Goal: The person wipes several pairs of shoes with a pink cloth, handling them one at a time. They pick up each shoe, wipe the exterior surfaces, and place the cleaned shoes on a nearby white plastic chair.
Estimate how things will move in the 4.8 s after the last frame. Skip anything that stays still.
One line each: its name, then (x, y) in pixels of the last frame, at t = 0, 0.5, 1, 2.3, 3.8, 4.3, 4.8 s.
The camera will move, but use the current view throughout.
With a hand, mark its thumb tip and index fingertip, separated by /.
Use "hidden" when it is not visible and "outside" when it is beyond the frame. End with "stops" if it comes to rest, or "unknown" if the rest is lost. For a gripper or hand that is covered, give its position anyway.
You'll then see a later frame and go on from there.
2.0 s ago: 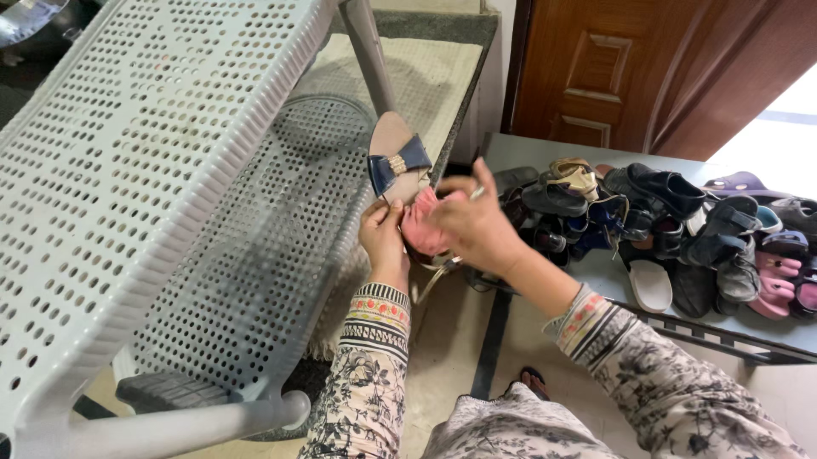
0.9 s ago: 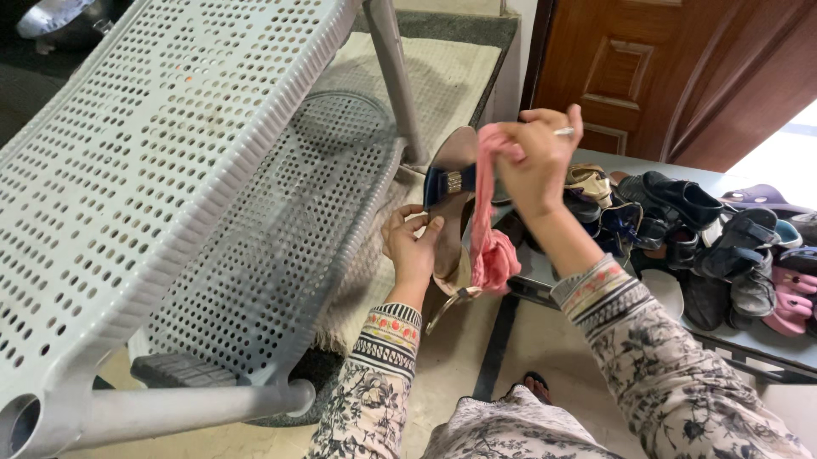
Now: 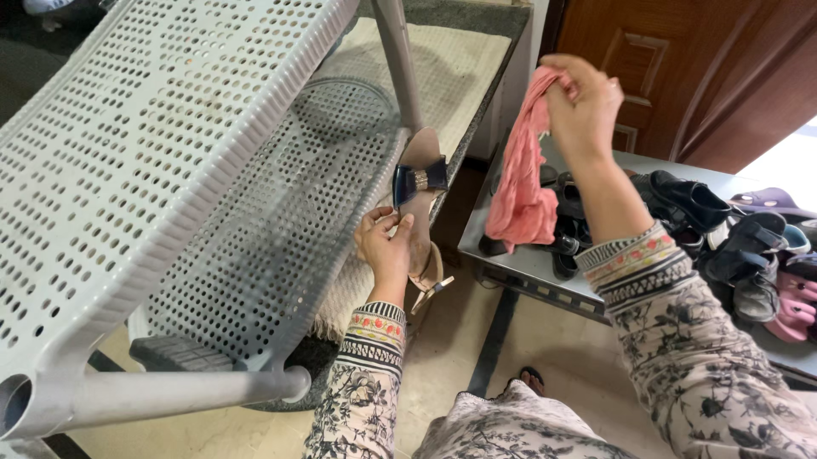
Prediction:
beige sandal with navy bow: (421, 208) (447, 210) (485, 196) (256, 30) (126, 150) (125, 144) (144, 114)
pink cloth: (522, 179) (550, 199) (548, 213) (574, 223) stops
left hand: (412, 221)/(404, 225) (438, 219)/(430, 223) (475, 202)/(466, 204) (251, 51)/(265, 47) (5, 186)/outside (19, 181)/(13, 152) (138, 180)/(75, 100)
right hand: (556, 88)/(547, 66) (595, 144)/(605, 126) (577, 191)/(582, 164) (336, 168)/(335, 68) (208, 6)/outside (164, 96)/(124, 51) (140, 83)/(89, 53)

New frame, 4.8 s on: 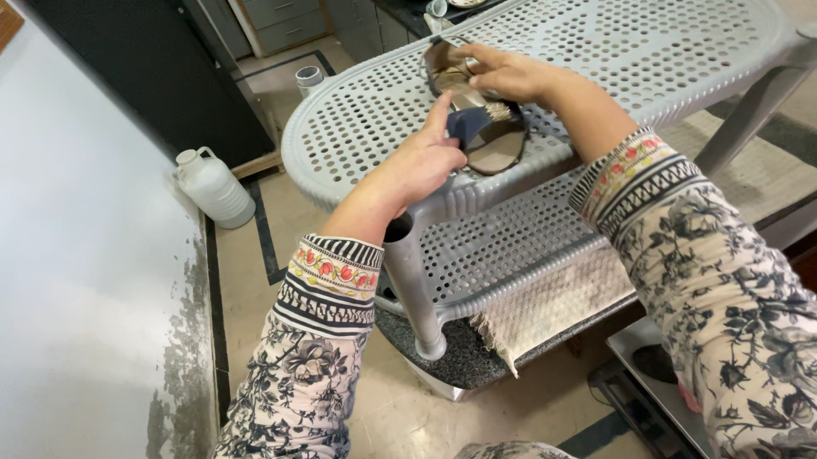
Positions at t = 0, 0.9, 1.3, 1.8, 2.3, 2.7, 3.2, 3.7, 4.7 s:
beige sandal with navy bow: (475, 112) (495, 102) hidden hidden hidden hidden hidden hidden hidden
left hand: (460, 159)/(447, 92) (643, 210)/(657, 122) (792, 316)/outside outside outside outside outside outside outside
right hand: (475, 87)/(453, 58) (663, 187)/(716, 123) (799, 335)/outside outside outside outside outside outside outside

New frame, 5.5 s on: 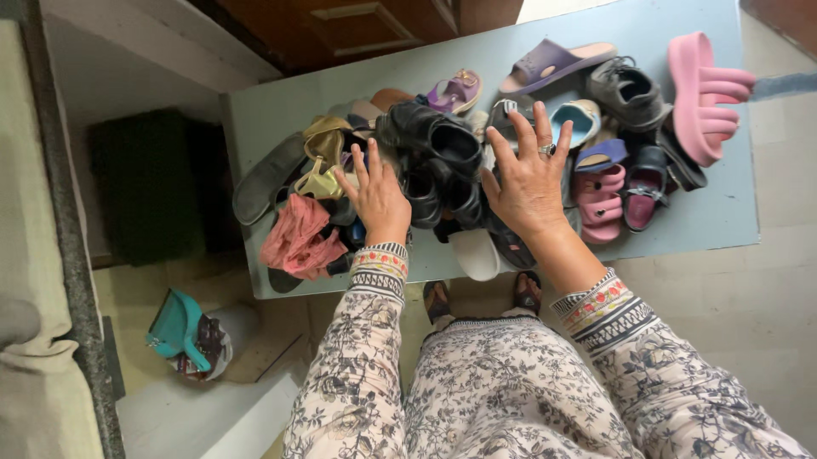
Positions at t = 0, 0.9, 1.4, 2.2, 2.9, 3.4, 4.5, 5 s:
beige sandal with navy bow: hidden (381, 208) (337, 247) (272, 258) (221, 280) (211, 292) (170, 269) (122, 256)
pink cloth: (301, 237) (301, 237) (301, 237) (301, 237) (301, 237) (301, 237) (138, 173) (110, 205)
left hand: (386, 187)/(388, 173) (372, 199)/(373, 193) (325, 246)/(325, 229) (287, 262)/(301, 261) (230, 295)/(235, 290) (218, 308)/(221, 302) (182, 299)/(168, 294) (146, 282)/(141, 283)
right hand: (486, 175)/(490, 133) (411, 220)/(403, 178) (360, 283)/(364, 271) (283, 358)/(269, 362) (298, 268)/(276, 236) (273, 233)/(275, 231) (88, 189)/(53, 192) (79, 206)/(13, 218)

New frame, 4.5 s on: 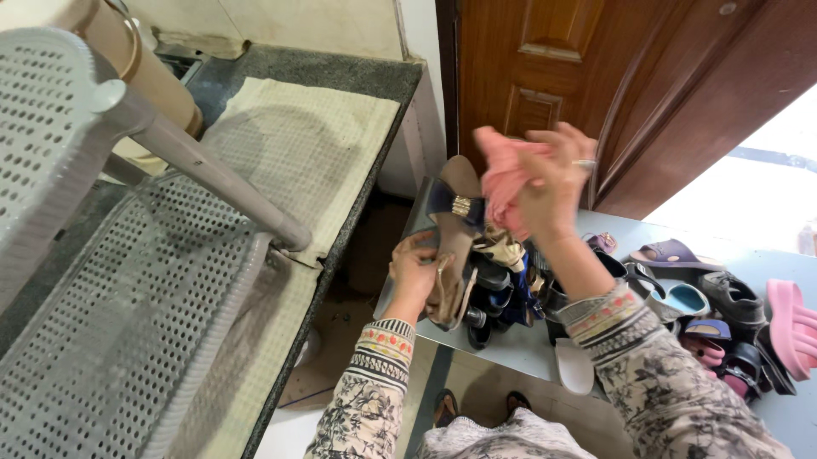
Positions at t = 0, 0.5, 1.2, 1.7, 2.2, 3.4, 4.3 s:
beige sandal with navy bow: (456, 238) (442, 216) (437, 188) (435, 194) (465, 218) (459, 219) (419, 207)
pink cloth: (508, 179) (496, 184) (474, 215) (494, 222) (511, 210) (480, 208) (448, 268)
left hand: (452, 259)/(441, 253) (445, 237)/(437, 237) (443, 211)/(439, 205) (439, 219)/(429, 216) (463, 244)/(453, 241) (464, 239)/(451, 238) (421, 237)/(417, 238)
right hand: (521, 170)/(516, 163) (524, 174)/(508, 164) (475, 205)/(463, 188) (520, 149)/(509, 137) (524, 130)/(515, 118) (475, 201)/(466, 196) (459, 156)/(450, 141)

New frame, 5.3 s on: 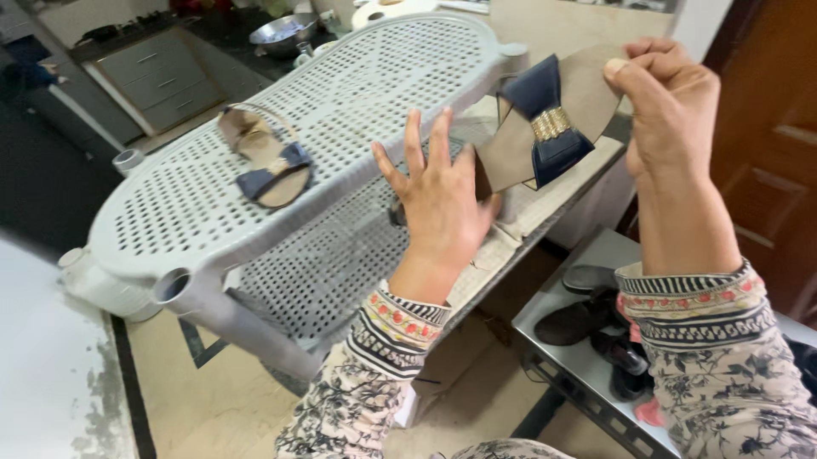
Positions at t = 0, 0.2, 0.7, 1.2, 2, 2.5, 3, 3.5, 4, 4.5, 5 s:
beige sandal with navy bow: (530, 134) (487, 125) (335, 91) (243, 117) (267, 148) (249, 123) (249, 123) hidden hidden hidden hidden
left hand: (497, 199)/(473, 153) (440, 195)/(432, 139) (280, 134)/(298, 78) (209, 118)/(246, 93) (251, 148)/(295, 135) (272, 121)/(288, 85) (383, 173)/(373, 108) (622, 226)/(620, 159) (809, 269)/outside (801, 255)/outside (716, 260)/(742, 237)
right hand: (612, 76)/(618, 81) (585, 75)/(593, 75) (405, 143)/(413, 60) (284, 162)/(310, 120) (290, 189)/(322, 167) (310, 166)/(331, 132) (399, 169)/(410, 113) (656, 220)/(695, 178) outside outside outside

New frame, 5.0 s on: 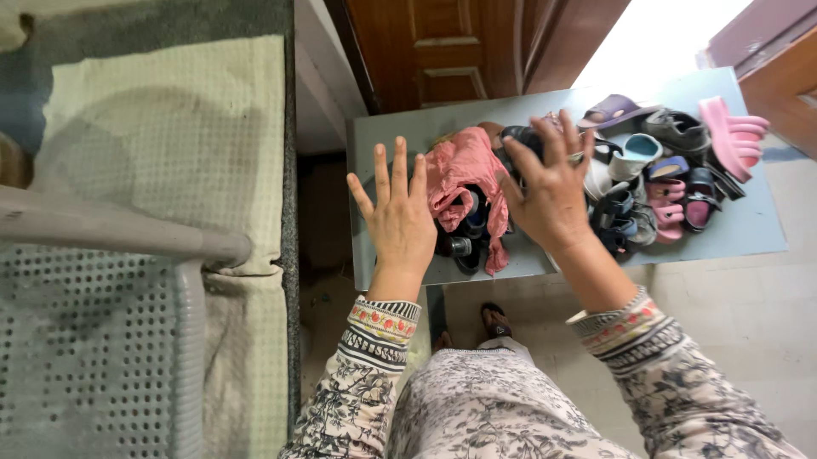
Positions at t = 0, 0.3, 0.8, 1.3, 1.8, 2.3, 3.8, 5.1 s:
pink cloth: (467, 181) (467, 181) (467, 181) (467, 181) (467, 181) (467, 181) (441, 163) (468, 171)
black leather shoe: (520, 142) (520, 142) (520, 142) (556, 137) (532, 129) (427, 180) (388, 186) (417, 133)
left hand: (417, 198)/(419, 158) (422, 203)/(419, 171) (494, 173)/(490, 144) (497, 173)/(495, 152) (515, 157)/(529, 129) (439, 197)/(433, 187) (398, 190)/(389, 181) (399, 165)/(394, 162)
right hand: (500, 177)/(506, 146) (477, 198)/(479, 173) (547, 173)/(552, 153) (575, 153)/(574, 152) (551, 141)/(547, 142) (494, 162)/(492, 142) (463, 164)/(461, 162) (460, 178)/(445, 164)

